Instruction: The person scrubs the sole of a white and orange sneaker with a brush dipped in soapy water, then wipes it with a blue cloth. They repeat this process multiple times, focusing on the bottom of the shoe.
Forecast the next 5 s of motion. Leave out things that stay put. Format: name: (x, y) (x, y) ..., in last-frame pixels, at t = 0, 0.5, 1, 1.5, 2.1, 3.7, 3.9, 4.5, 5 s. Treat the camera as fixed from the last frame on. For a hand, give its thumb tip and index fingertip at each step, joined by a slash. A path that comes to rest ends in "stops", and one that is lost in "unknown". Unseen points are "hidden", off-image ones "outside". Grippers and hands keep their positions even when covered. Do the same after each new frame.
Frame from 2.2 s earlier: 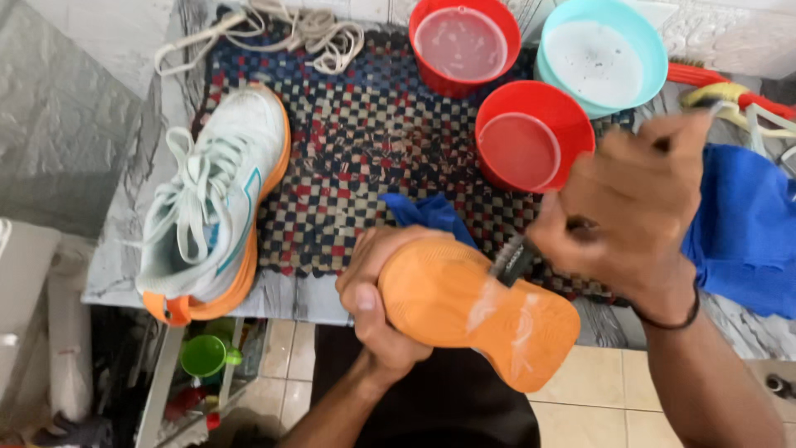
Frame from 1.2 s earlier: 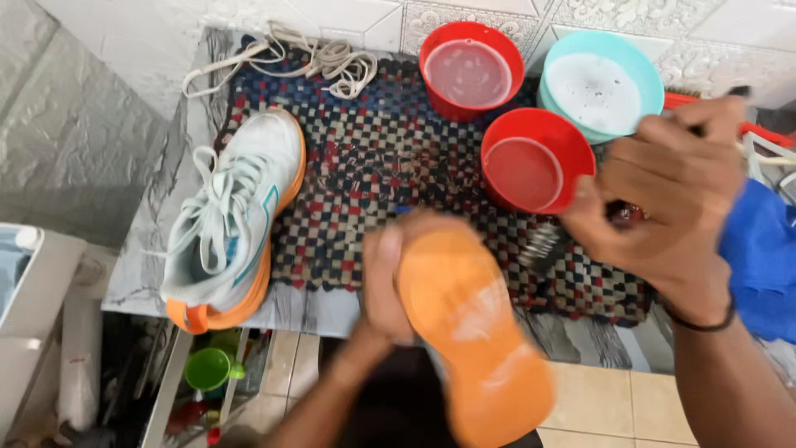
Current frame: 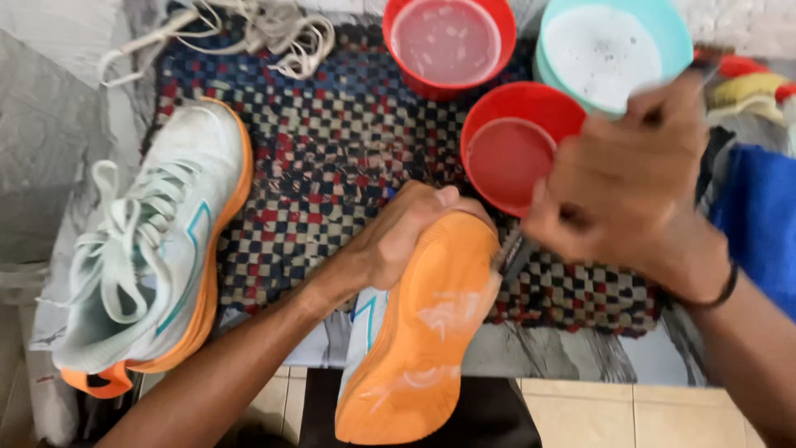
white sneaker with orange sole: (417, 333) (416, 330) (413, 323) (406, 334) (405, 329) (410, 332) (399, 336) (420, 336) (437, 333)
black scrubbing brush: (585, 199) (582, 212) (584, 217) (547, 246) (570, 182) (559, 158) (532, 196) (656, 97) (690, 85)
left hand: (452, 195)/(495, 255) (450, 195)/(493, 252) (451, 194)/(492, 249) (455, 202)/(497, 256) (452, 200)/(496, 250) (439, 191)/(505, 229) (443, 214)/(464, 258) (443, 185)/(488, 249) (355, 177)/(464, 214)
right hand: (532, 283)/(633, 254) (589, 189)/(596, 230) (533, 245)/(559, 265) (535, 305)/(582, 251) (512, 280)/(593, 207) (455, 273)/(465, 216) (481, 263)/(488, 237) (666, 78)/(669, 114) (690, 99)/(663, 91)

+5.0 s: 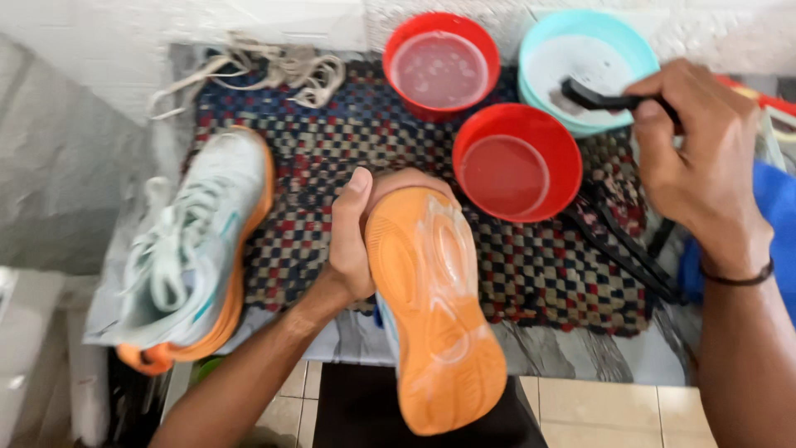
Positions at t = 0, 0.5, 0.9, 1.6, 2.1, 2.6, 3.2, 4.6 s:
white sneaker with orange sole: (432, 309) outside outside outside outside outside outside outside
black scrubbing brush: (644, 105) (730, 249) outside outside outside outside outside outside
right hand: (641, 115)/(627, 111) (748, 210)/(740, 284) outside outside outside outside outside/(773, 390) outside

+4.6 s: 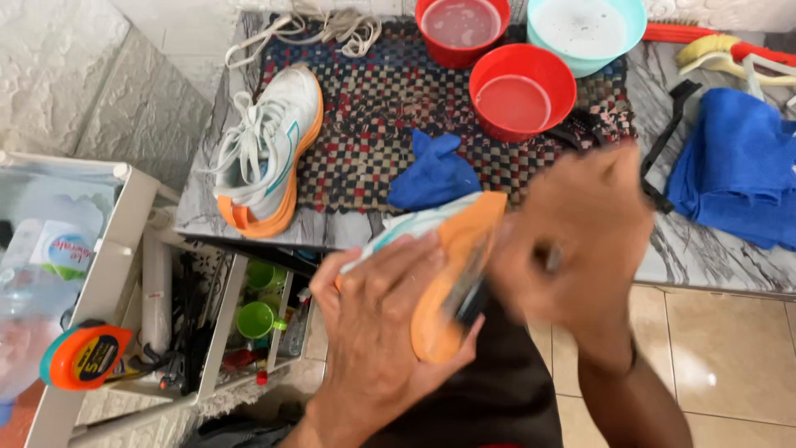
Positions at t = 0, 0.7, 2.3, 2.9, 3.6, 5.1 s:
white sneaker with orange sole: (445, 261) (423, 263) (422, 163) (421, 169) (423, 181) (425, 185)
black scrubbing brush: (537, 255) (516, 225) hidden hidden hidden (541, 187)
blue cloth: (740, 149) (740, 149) (463, 103) (446, 127) (470, 160) (427, 205)
left hand: (482, 315)/(436, 265) (461, 318)/(405, 267) (418, 41)/(441, 101) (417, 49)/(450, 105) (423, 58)/(451, 118) (420, 59)/(451, 118)
right hand: (518, 207)/(551, 261) (508, 195)/(532, 240) (485, 155)/(477, 107) (445, 177)/(436, 151) (498, 193)/(481, 165) (458, 271)/(447, 229)

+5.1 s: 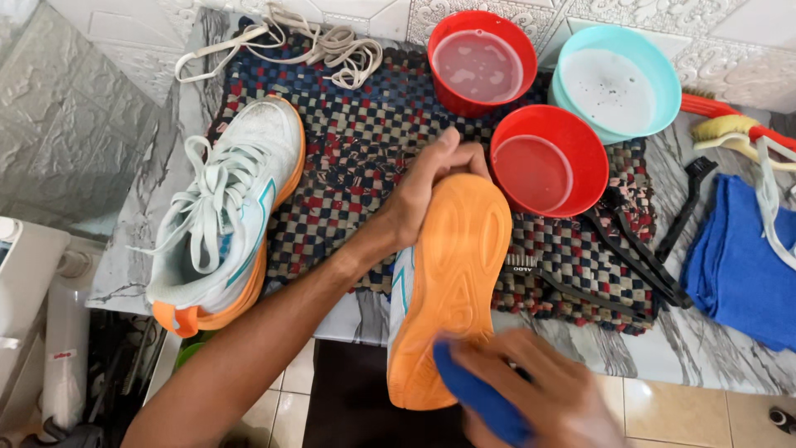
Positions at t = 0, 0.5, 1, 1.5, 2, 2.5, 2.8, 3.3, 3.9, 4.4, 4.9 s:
white sneaker with orange sole: (445, 292) (448, 293) (454, 293) (458, 289) (459, 283) (455, 288) (453, 290) (454, 287) (458, 290) (454, 301) (463, 367)
black scrubbing brush: (572, 290) (572, 290) outside (680, 82) (692, 53) (688, 16) (562, 55) (571, 48) (610, 154) (624, 158) (625, 167)
blue cloth: (483, 392) (719, 296) stops
left hand: (454, 137)/(480, 206) (460, 134)/(487, 203) (461, 131)/(487, 198) (460, 131)/(492, 198) (461, 132)/(494, 198) (456, 126)/(494, 196) (459, 127)/(495, 198) (459, 128)/(497, 199) (457, 127)/(496, 198) (407, 148)/(495, 193) (375, 273)/(464, 272)
right hand: (476, 396)/(467, 346) (588, 322)/(595, 286) (776, 129)/(791, 103) (663, 90)/(649, 93) (684, 79)/(676, 77) (680, 35)/(676, 11) (553, 69)/(551, 56) (570, 54)/(571, 39) (606, 174)/(598, 155) (616, 185)/(605, 169) (629, 183)/(619, 156)

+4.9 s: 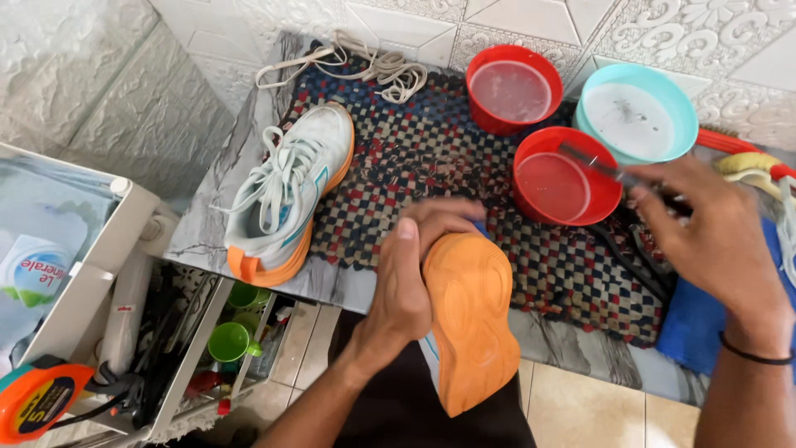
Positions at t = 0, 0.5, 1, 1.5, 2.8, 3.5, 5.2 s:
white sneaker with orange sole: (470, 321) (471, 341) (496, 355) (509, 360) (476, 343) (484, 334) (483, 341)
black scrubbing brush: (632, 182) (623, 215) (613, 332) (559, 359) (563, 269) (577, 237) (583, 275)
left hand: (408, 230)/(479, 251) (409, 281)/(478, 283) (441, 305)/(504, 297) (463, 309)/(516, 304) (474, 258)/(515, 287) (473, 260)/(519, 286) (470, 261)/(513, 291)
right hand: (637, 199)/(630, 174) (643, 224)/(635, 205) (607, 297)/(614, 339) (556, 312)/(580, 353) (533, 304)/(536, 292) (548, 256)/(544, 274) (548, 277)/(570, 303)

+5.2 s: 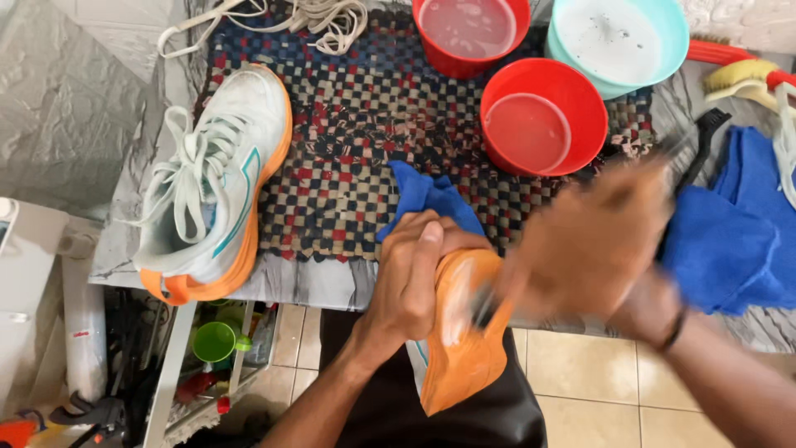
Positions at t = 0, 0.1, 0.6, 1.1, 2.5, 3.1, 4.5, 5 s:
white sneaker with orange sole: (460, 331) (460, 329) (479, 340) (495, 369) (496, 352) (481, 340) (445, 315) (443, 315)
black scrubbing brush: (566, 239) (542, 287) (589, 309) (571, 344) (576, 293) (520, 331) (558, 178) (548, 262)
left hand: (432, 243)/(489, 265) (431, 243)/(488, 264) (417, 292)/(484, 289) (447, 372)/(500, 327) (436, 315)/(496, 295) (419, 286)/(479, 276) (442, 208)/(490, 238) (442, 209)/(491, 242)
right hand: (525, 249)/(554, 272) (477, 316)/(511, 316) (570, 305)/(594, 332) (542, 329)/(573, 352) (603, 263)/(599, 285) (604, 256)/(635, 241) (515, 210)/(533, 243) (564, 226)/(609, 213)

